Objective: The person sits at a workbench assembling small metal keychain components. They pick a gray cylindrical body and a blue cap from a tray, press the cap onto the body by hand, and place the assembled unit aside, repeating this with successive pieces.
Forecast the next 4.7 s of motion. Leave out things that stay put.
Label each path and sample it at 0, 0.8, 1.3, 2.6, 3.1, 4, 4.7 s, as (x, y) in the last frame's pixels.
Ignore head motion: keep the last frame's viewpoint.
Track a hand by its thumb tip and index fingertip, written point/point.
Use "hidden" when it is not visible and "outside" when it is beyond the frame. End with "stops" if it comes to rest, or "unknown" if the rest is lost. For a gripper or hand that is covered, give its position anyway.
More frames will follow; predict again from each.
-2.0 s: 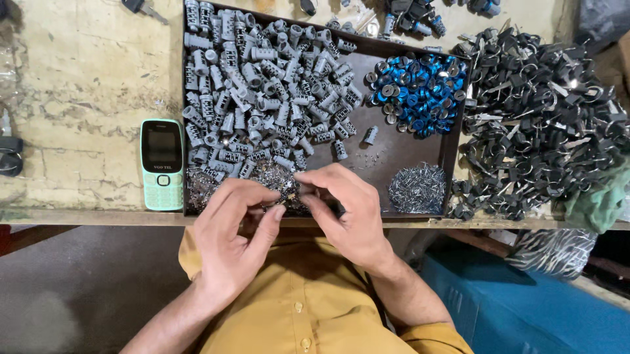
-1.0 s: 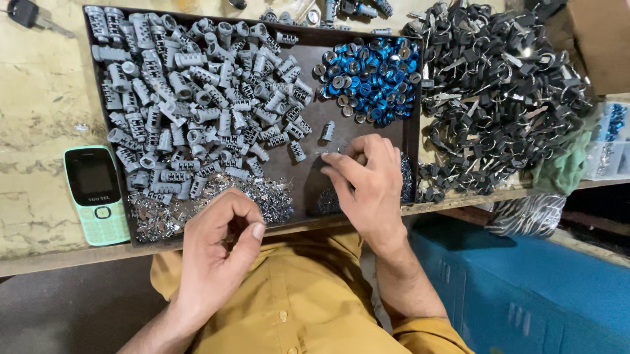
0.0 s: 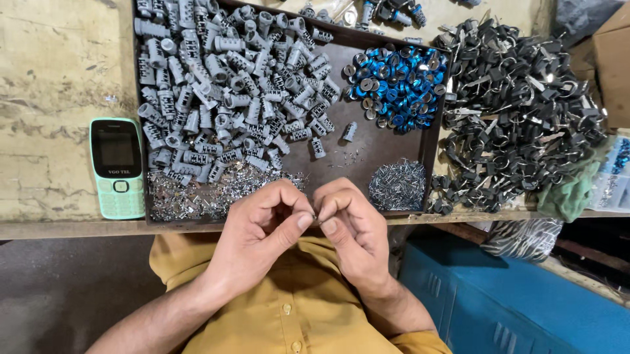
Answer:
gray slotted lock cylinder: (318, 148) (318, 148) (318, 148) (318, 148) (318, 148) (315, 144) (319, 215)
left hand: (307, 218)/(302, 221) (311, 219)/(303, 218) (307, 212)/(299, 213) (321, 221)/(324, 224) (318, 214)/(318, 220) (289, 208)/(287, 211) (298, 220)/(293, 224)
right hand: (323, 220)/(323, 219) (322, 219)/(328, 206) (407, 191)/(407, 179) (330, 224)/(345, 222) (326, 219)/(329, 214) (314, 155)/(317, 129) (321, 218)/(319, 206)

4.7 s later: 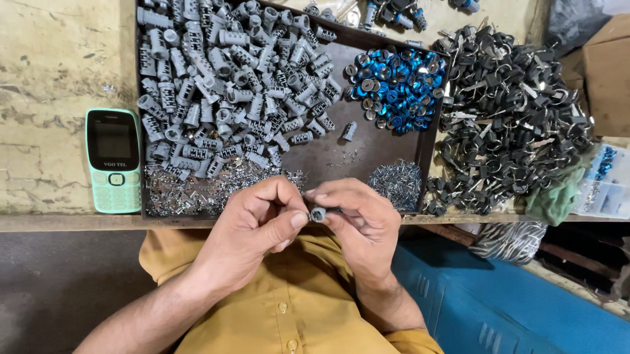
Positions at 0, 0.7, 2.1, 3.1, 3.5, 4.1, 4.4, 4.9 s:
gray slotted lock cylinder: (318, 213) (312, 223) (288, 210) (318, 219) (315, 223) (308, 214) stops
blue metal cap: hidden hidden (381, 109) (334, 216) (331, 220) (333, 214) (335, 211) (338, 212)
black-headed keys on a ring: hidden hidden hidden hidden hidden hidden (485, 189) (511, 208)
left hand: (301, 216)/(296, 221) (308, 232)/(294, 231) (282, 210)/(283, 200) (333, 231)/(330, 223) (320, 233)/(317, 226) (330, 229)/(335, 216) (337, 215)/(332, 201) (334, 214)/(338, 202)
right hand: (323, 215)/(322, 203) (318, 221)/(322, 214) (389, 111)/(390, 99) (339, 227)/(337, 203) (332, 231)/(336, 214) (330, 228)/(342, 215) (469, 191)/(485, 173) (506, 216)/(516, 208)

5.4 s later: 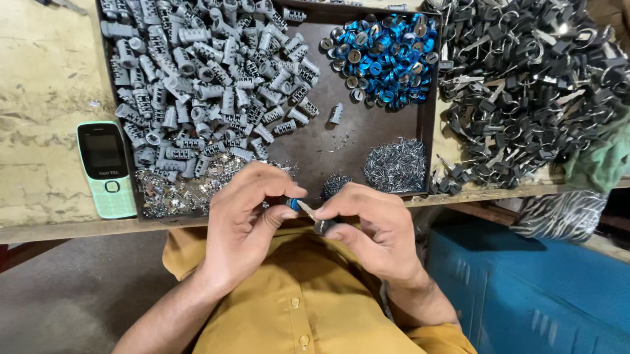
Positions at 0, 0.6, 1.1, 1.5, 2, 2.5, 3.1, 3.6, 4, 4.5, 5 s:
gray slotted lock cylinder: (289, 203) (295, 208) (298, 222) (298, 221) (298, 220) (298, 218) (292, 221) (308, 136) (321, 63) stops
blue metal cap: (294, 205) (303, 207) (306, 222) (305, 225) (304, 230) (308, 223) (303, 220) (317, 140) (328, 72) stops
black-headed keys on a ring: (319, 220) (325, 206) (322, 213) (314, 227) (337, 204) (345, 227) (314, 224) (348, 74) (347, 86) stops
left hand: (296, 206)/(298, 192) (294, 211)/(298, 192) (304, 228)/(301, 204) (299, 231)/(303, 218) (289, 219)/(303, 223) (298, 220)/(306, 216) (298, 221)/(300, 199) (230, 192)/(222, 180) (224, 186)/(219, 179) (250, 208)/(242, 197) (257, 214)/(253, 210)
right hand: (331, 232)/(327, 213) (324, 222)/(337, 198) (326, 209)/(315, 178) (316, 223)/(304, 192) (289, 244)/(299, 208) (307, 242)/(322, 205) (300, 239)/(291, 178) (330, 90)/(324, 68) (263, 185)/(254, 177) (267, 200)/(264, 193) (268, 212)/(269, 203)

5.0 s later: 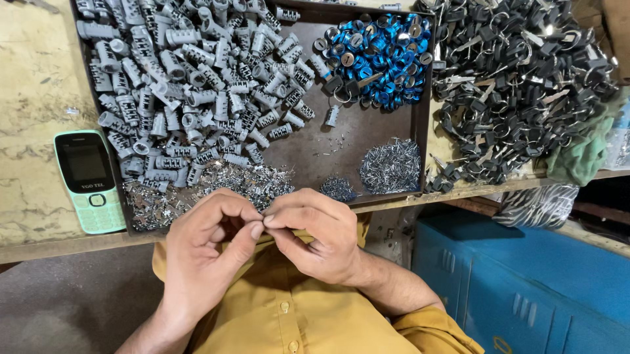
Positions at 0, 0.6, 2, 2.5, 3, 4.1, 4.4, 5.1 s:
left hand: (258, 227)/(254, 223) (273, 232)/(265, 219) (281, 230)/(274, 233) (292, 231)/(287, 231) (293, 232)/(287, 229) (274, 220)/(266, 221) (290, 214)/(284, 214) (300, 212)/(291, 214)
right hand: (270, 225)/(273, 218) (283, 220)/(289, 212) (305, 224)/(302, 219) (309, 233)/(310, 225) (304, 236)/(307, 225) (432, 204)/(429, 201) (438, 220)/(446, 215) (416, 165)/(421, 162)

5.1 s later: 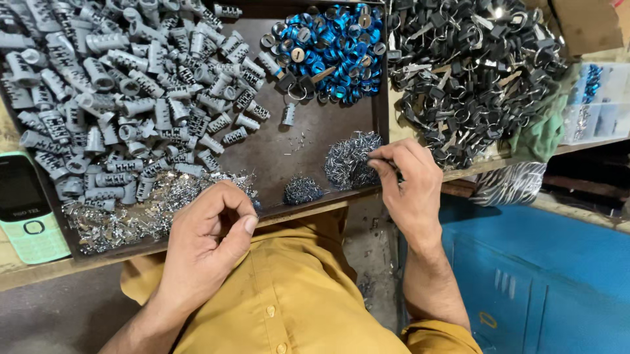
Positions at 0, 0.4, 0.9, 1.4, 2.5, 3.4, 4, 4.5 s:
gray slotted lock cylinder: (288, 115) (288, 115) (288, 115) (288, 115) (288, 115) (285, 117) (280, 216) (274, 226)
left hand: (254, 220)/(244, 222) (268, 226)/(258, 226) (260, 219)/(250, 222) (252, 229)/(247, 233) (240, 228)/(238, 229) (218, 230)/(217, 234) (245, 235)/(243, 240) (246, 240)/(236, 243)
right hand: (374, 159)/(377, 156) (377, 161)/(380, 160) (389, 160)/(386, 151) (392, 151)/(390, 160) (251, 230)/(256, 224) (267, 124)/(257, 113) (263, 222)/(252, 210) (262, 228)/(242, 219)

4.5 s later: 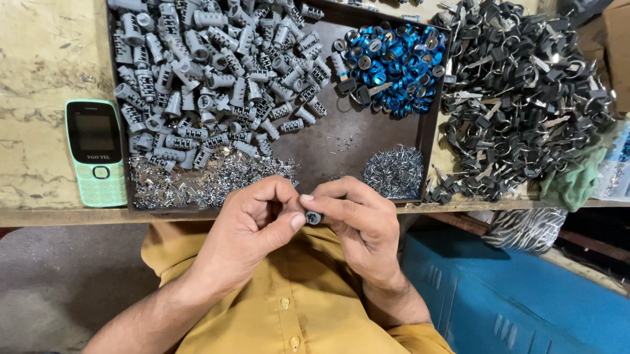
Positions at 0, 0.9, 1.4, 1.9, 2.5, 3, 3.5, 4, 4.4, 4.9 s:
gray slotted lock cylinder: (339, 65) (339, 65) (339, 65) (339, 65) (339, 65) (339, 65) (339, 65) (339, 180) (310, 202) (311, 201)
gray slotted lock cylinder: (314, 216) (309, 218) (291, 203) (299, 209) (309, 216) (294, 202) (279, 189) (276, 189) (284, 200) (287, 209)
blue metal cap: hidden hidden hidden hidden (319, 209) (302, 199) (285, 189) (283, 188) (293, 203) (296, 211)
black-headed keys on a ring: (357, 92) (357, 92) (357, 92) (357, 92) (357, 92) (357, 92) (355, 88) (371, 172) (314, 213) (311, 220)
left hand: (300, 219)/(290, 220) (305, 224)/(304, 213) (288, 202)/(287, 197) (284, 204)/(287, 195) (314, 225)/(307, 214) (316, 222)/(321, 211) (290, 195)/(283, 177) (279, 188)/(286, 180) (295, 205)/(296, 188) (277, 235)/(297, 204)
right hand: (320, 210)/(308, 197) (308, 224)/(321, 199) (398, 95)/(407, 82) (411, 79)/(411, 70) (325, 219)/(326, 202) (298, 227)/(314, 206) (359, 103)/(363, 82) (376, 176)/(389, 159) (325, 223)/(330, 204) (313, 226)/(316, 206)

